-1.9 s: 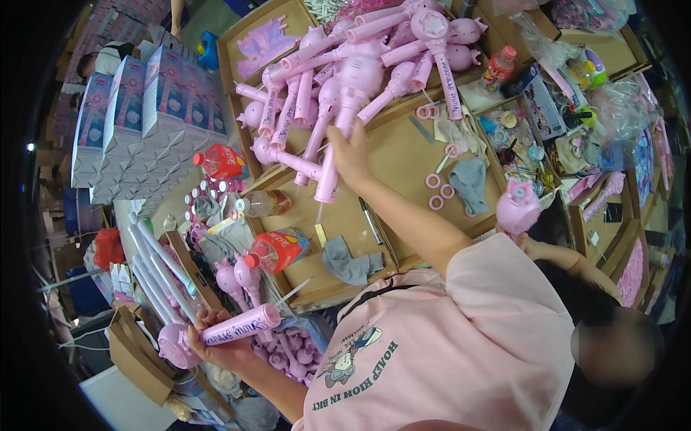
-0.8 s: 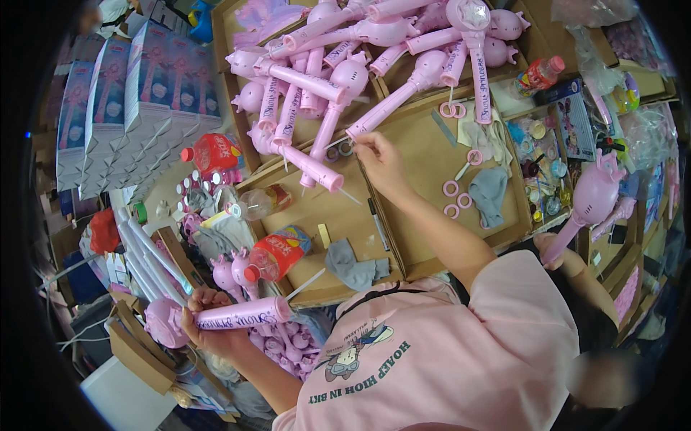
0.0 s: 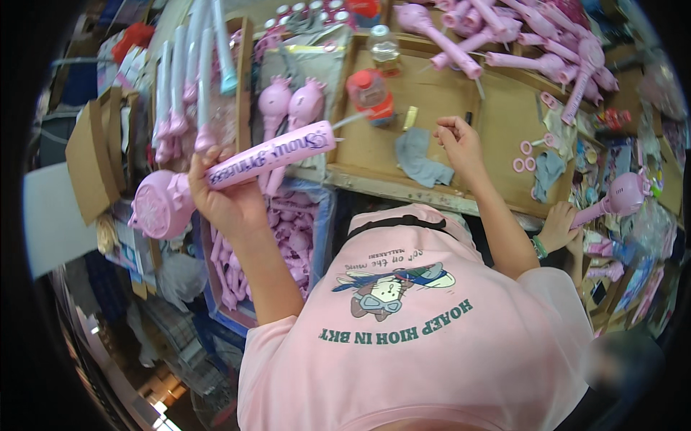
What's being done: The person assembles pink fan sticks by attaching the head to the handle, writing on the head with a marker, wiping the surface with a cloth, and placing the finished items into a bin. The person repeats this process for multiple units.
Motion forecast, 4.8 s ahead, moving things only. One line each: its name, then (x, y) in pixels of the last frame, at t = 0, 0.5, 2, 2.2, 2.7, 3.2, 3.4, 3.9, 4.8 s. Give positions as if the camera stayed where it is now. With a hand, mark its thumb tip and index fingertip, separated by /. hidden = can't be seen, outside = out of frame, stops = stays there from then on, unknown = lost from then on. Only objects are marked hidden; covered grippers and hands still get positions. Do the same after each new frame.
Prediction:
pink Snow Princess wand: (235, 170) (226, 213) (227, 268) (215, 269) (181, 224) (186, 202) (193, 198) (190, 205) (192, 244)
small pink plastic ring: hidden hidden hidden hidden (272, 26) (369, 136) (390, 144) (345, 174) (323, 226)
left hand: (193, 159)/(205, 171) (205, 193)/(211, 197) (209, 264)/(217, 265) (199, 264)/(206, 265) (155, 220)/(165, 222) (147, 196)/(160, 204) (149, 190)/(162, 198) (146, 196)/(159, 205) (144, 231)/(166, 247)
right hand: (437, 128)/(434, 120) (337, 207)/(334, 194) (248, 40)/(252, 36) (236, 32)/(242, 27) outside/(251, 12) (397, 120)/(346, 116) (417, 130)/(360, 126) (345, 193)/(342, 144) (314, 242)/(300, 196)

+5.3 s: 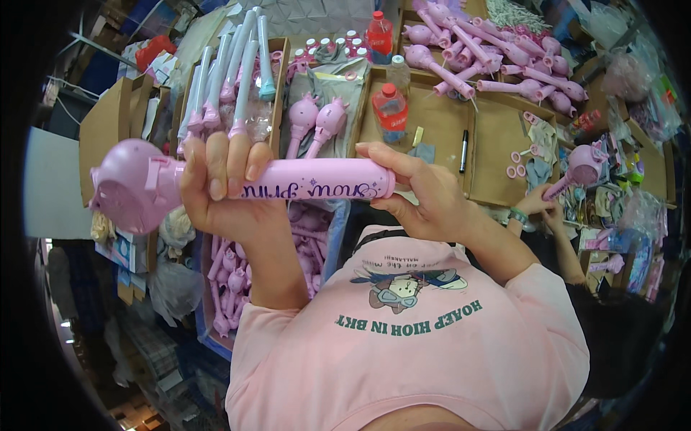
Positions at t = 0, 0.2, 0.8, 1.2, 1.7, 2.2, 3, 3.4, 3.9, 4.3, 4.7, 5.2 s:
pink Snow Princess wand: (246, 179) (245, 183) (225, 168) (308, 235) (301, 193) (322, 219) (309, 216) (312, 223) (302, 162) (372, 167) (390, 183) (399, 181)
small pink plastic ring: (390, 181) (391, 181) (351, 165) hidden hidden hidden hidden hidden hidden (351, 274) (351, 277) hidden
left hand: (187, 162)/(198, 185) (190, 162)/(205, 191) (210, 137)/(219, 161) (325, 197)/(325, 198) (315, 182)/(317, 181) (349, 180)/(345, 177) (651, 327)/(655, 322) (491, 237)/(496, 220) (286, 143)/(300, 139) (374, 151)/(388, 170) (414, 178)/(409, 182) (407, 174)/(414, 159)
right hand: (375, 201)/(377, 151) (373, 205)/(377, 151) (383, 177)/(386, 127) (415, 172)/(416, 151) (368, 209)/(372, 173) (378, 204)/(381, 177) (378, 204)/(376, 188) (378, 201)/(378, 182) (346, 242)/(346, 227) (441, 129)/(428, 110) (463, 83)/(433, 72) (477, 79)/(431, 74)

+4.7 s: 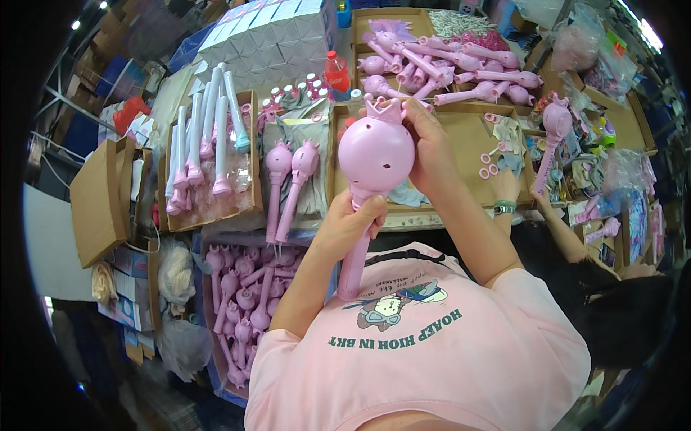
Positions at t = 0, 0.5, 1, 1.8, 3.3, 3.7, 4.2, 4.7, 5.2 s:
pink Snow Princess wand: (364, 205) (372, 202) (374, 198) (361, 200) (284, 172) (276, 191) (268, 208) (286, 201) (313, 190)
small pink plastic ring: (347, 296) hidden hidden hidden (374, 218) (354, 239) (344, 258) (353, 262) (374, 252)
grey wiping cloth: (407, 195) (407, 195) (407, 195) (407, 195) (407, 195) (407, 195) (407, 195) (403, 182) (389, 143)
left hand: (384, 195)/(382, 201) (377, 194)/(383, 180) (383, 187)/(375, 164) (366, 177)/(367, 164) (214, 173)/(260, 137) (236, 178)/(268, 164) (226, 195)/(260, 182) (255, 179)/(280, 177) (327, 171)/(318, 168)
right hand: (410, 102)/(383, 98) (421, 95)/(382, 101) (428, 96)/(389, 99) (407, 111)/(378, 114) (355, 227)/(354, 199) (377, 192)/(377, 191) (401, 178)/(405, 177) (383, 191)/(388, 183) (401, 131)/(401, 133)

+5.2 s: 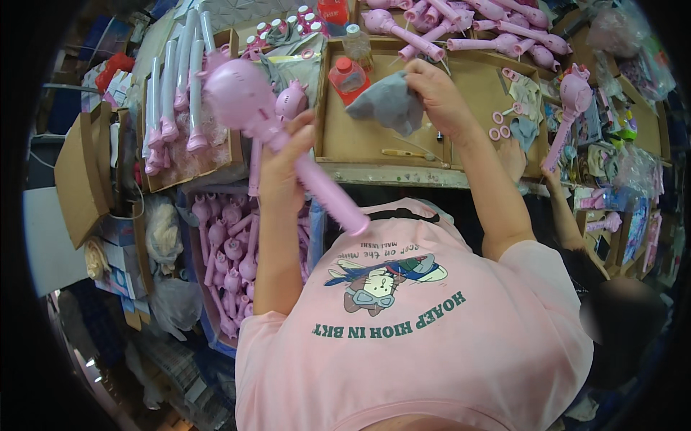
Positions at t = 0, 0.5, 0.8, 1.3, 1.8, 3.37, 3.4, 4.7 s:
pink Snow Princess wand: (289, 151) (297, 127) (277, 129) (240, 191) (207, 226) (261, 146) (260, 146) (284, 189)
small pink plastic ring: (360, 227) (344, 215) (338, 209) (337, 220) (309, 218) (355, 243) (354, 244) (319, 301)
grey wiping cloth: (387, 103) (337, 159) (357, 116) (384, 51) (382, 42) (270, 276) (267, 278) (256, 299)
clear bottle with white cap: (357, 46) (357, 46) (357, 46) (356, 48) (368, 34) (356, 52) stops
left hand: (307, 128)/(298, 123) (327, 113)/(315, 104) (310, 119)/(303, 101) (247, 164)/(242, 168) (200, 205)/(198, 207) (188, 137)/(257, 112) (185, 138)/(257, 113) (258, 124)/(288, 128)
right hand: (405, 79)/(404, 82) (372, 102)/(358, 87) (373, 88)/(381, 88) (356, 28)/(353, 33) (366, 63)/(363, 54) (313, 180)/(308, 174) (313, 182)/(309, 176) (312, 216)/(311, 198)

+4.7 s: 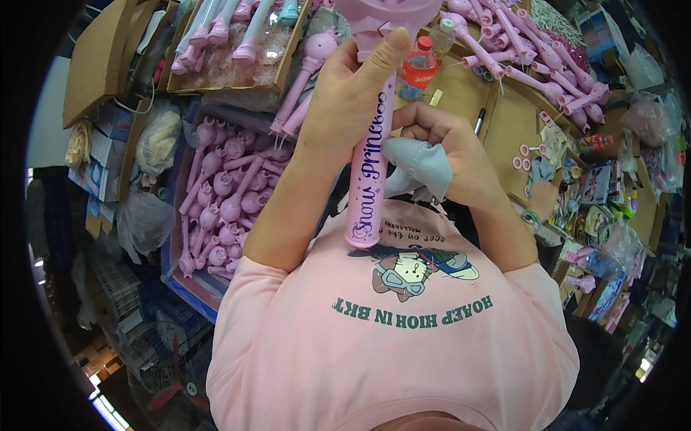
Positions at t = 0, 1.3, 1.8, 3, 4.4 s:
pink Snow Princess wand: (376, 108) (327, 72) (344, 71) (328, 60) (401, 80)
small pink plastic ring: (362, 242) (375, 200) hidden hidden (380, 233)
grey wiping cloth: (418, 167) (422, 222) (423, 130) (409, 175) (435, 81)
left hand: (403, 31)/(398, 58) outside/(330, 15) outside/(376, 13) outside/(313, 0) (376, 12)/(419, 40)
right hand: (389, 148)/(382, 135) (406, 236)/(387, 227) (379, 230)/(374, 221) (380, 161)/(364, 145) (368, 157)/(368, 151)

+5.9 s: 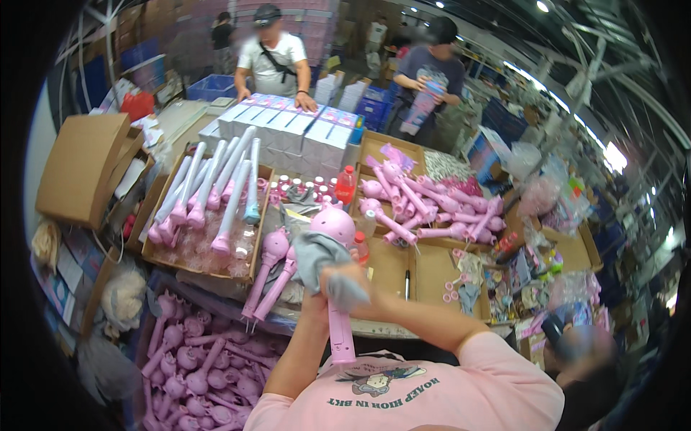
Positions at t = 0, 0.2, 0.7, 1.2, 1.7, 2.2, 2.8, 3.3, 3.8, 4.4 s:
pink Snow Princess wand: (338, 286) (322, 279) (296, 286) (236, 282) (279, 285) (333, 296) (367, 273) (367, 272) (382, 285) (360, 259)
small pink plastic ring: (343, 360) hidden hidden hidden (287, 355) (325, 380) (378, 341) (375, 338) (377, 359) hidden
grey wiping cloth: (325, 264) (300, 308) (280, 296) (296, 335) (346, 318) (396, 294) (418, 290) (418, 288) (409, 263) (415, 271)
left hand: (314, 262)/(334, 255) (299, 269)/(321, 258) (277, 276)/(296, 265) (221, 276)/(237, 267) (288, 281)/(282, 268) (341, 281)/(345, 285) (383, 265)/(374, 259) (386, 265)/(374, 261) (398, 280)/(386, 264) (369, 276)/(362, 251)
right hand: (327, 316)/(333, 315) (316, 336)/(325, 333) (288, 348)/(290, 341) (305, 356)/(308, 355) (349, 291)/(342, 298) (402, 273)/(391, 277) (423, 269)/(414, 271) (425, 265)/(414, 269) (417, 242)/(412, 228) (422, 244)/(406, 236)

